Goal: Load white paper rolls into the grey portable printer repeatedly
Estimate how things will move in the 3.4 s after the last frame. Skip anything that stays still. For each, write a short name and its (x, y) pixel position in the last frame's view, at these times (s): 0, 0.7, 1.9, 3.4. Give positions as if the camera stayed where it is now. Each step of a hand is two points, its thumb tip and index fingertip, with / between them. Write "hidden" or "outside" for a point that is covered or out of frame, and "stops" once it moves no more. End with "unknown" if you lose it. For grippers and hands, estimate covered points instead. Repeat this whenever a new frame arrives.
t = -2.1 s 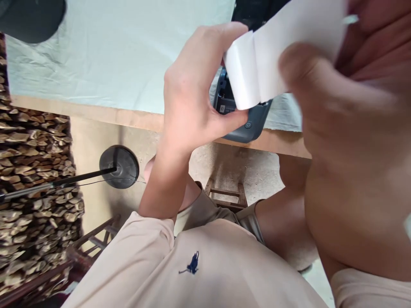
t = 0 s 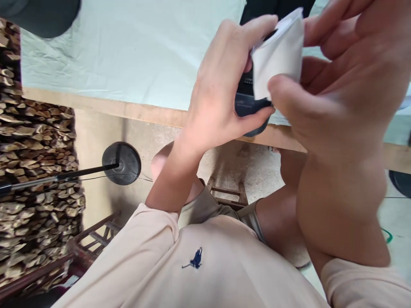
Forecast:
grey portable printer: (249, 101) (249, 101) (249, 101) (268, 69)
white paper roll with narrow core: (276, 60) (331, 37) (260, 66) (267, 69)
left hand: (280, 108)/(284, 38) (226, 75)/(209, 79) (224, 69)/(186, 93) (253, 119)/(249, 75)
right hand: (289, 78)/(309, 59) (326, 43)/outside (259, 86)/(269, 62) (259, 100)/(300, 11)

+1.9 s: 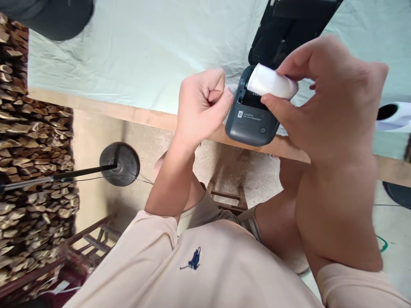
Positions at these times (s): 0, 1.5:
grey portable printer: (256, 110) (281, 88)
white paper roll with narrow core: (272, 83) (281, 89)
left hand: (239, 84)/(201, 104) (265, 132)/(262, 91)
right hand: (270, 101)/(280, 80) (272, 116)/(314, 40)

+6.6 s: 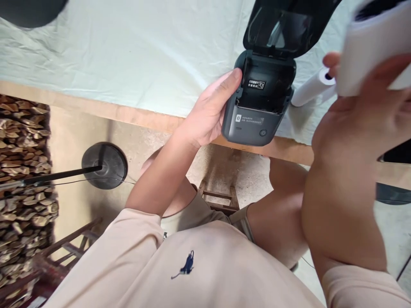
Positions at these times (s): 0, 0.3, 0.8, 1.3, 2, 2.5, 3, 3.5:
grey portable printer: (257, 99) (253, 109) (254, 101) (255, 110) (255, 106) (256, 100) (253, 97) (248, 98)
white paper roll with wide core: (374, 47) (264, 83) (262, 73) (265, 84) (262, 80) (256, 100) (242, 126) (241, 123)
left hand: (240, 68)/(267, 73) (238, 71)/(262, 78) (236, 68)/(264, 77) (252, 84)/(264, 76) (246, 77)/(262, 73) (245, 103)/(250, 64) (233, 86)/(246, 56) (227, 71)/(260, 67)
right hand: (397, 65)/(371, 51) (275, 96)/(284, 80) (280, 108)/(280, 104) (273, 89)/(269, 84) (280, 77)/(267, 83) (317, 50)/outside (263, 89)/(273, 37) (262, 90)/(271, 46)

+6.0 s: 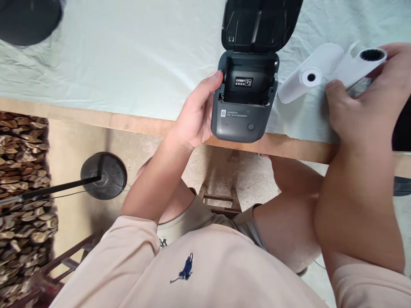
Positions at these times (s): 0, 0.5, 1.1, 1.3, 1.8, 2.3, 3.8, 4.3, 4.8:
white paper roll with narrow core: (302, 81) (300, 79) (331, 55) (337, 51) (321, 49) (271, 34) (238, 117) (237, 109) (251, 86)
left hand: (221, 71)/(247, 59) (223, 71)/(247, 63) (224, 72)/(248, 68) (224, 74)/(249, 68) (226, 71)/(249, 68) (226, 75)/(248, 60) (226, 89)/(245, 61) (207, 70)/(234, 70) (227, 72)/(252, 61)
right hand: (322, 89)/(364, 59) (278, 98)/(302, 76) (349, 57)/(345, 39) (351, 49)/(339, 42) (332, 51)/(327, 34) (273, 71)/(277, 6) (239, 101)/(257, 43) (252, 105)/(260, 24) unknown

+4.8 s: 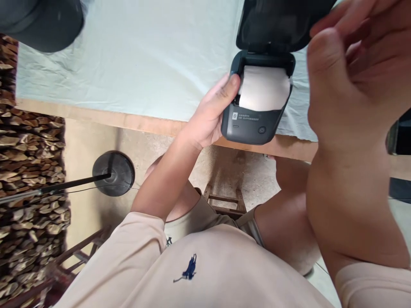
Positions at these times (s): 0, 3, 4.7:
grey portable printer: (258, 101) (250, 108) (252, 105)
left hand: (240, 74)/(266, 63) (240, 75)/(262, 76) (243, 77)/(254, 84)

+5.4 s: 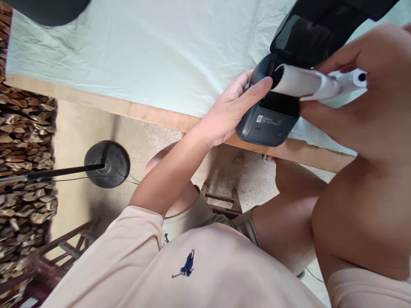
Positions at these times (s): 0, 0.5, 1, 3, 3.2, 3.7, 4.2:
grey portable printer: (271, 106) (269, 97) (280, 98) (277, 105) (277, 105) (277, 96) (280, 97)
white paper roll with wide core: (299, 81) (276, 94) (271, 124) (286, 103) (289, 101) (348, 96) outside
left hand: (271, 76)/(278, 80) (270, 77)/(271, 80) (261, 107)/(271, 70) (271, 89)/(303, 62) (272, 88)/(302, 76) (262, 72)/(295, 65) (264, 72)/(294, 63)
right hand: (298, 105)/(312, 81) (274, 122)/(272, 108) outside/(355, 14) (282, 111)/(290, 73) (287, 110)/(283, 76) unknown

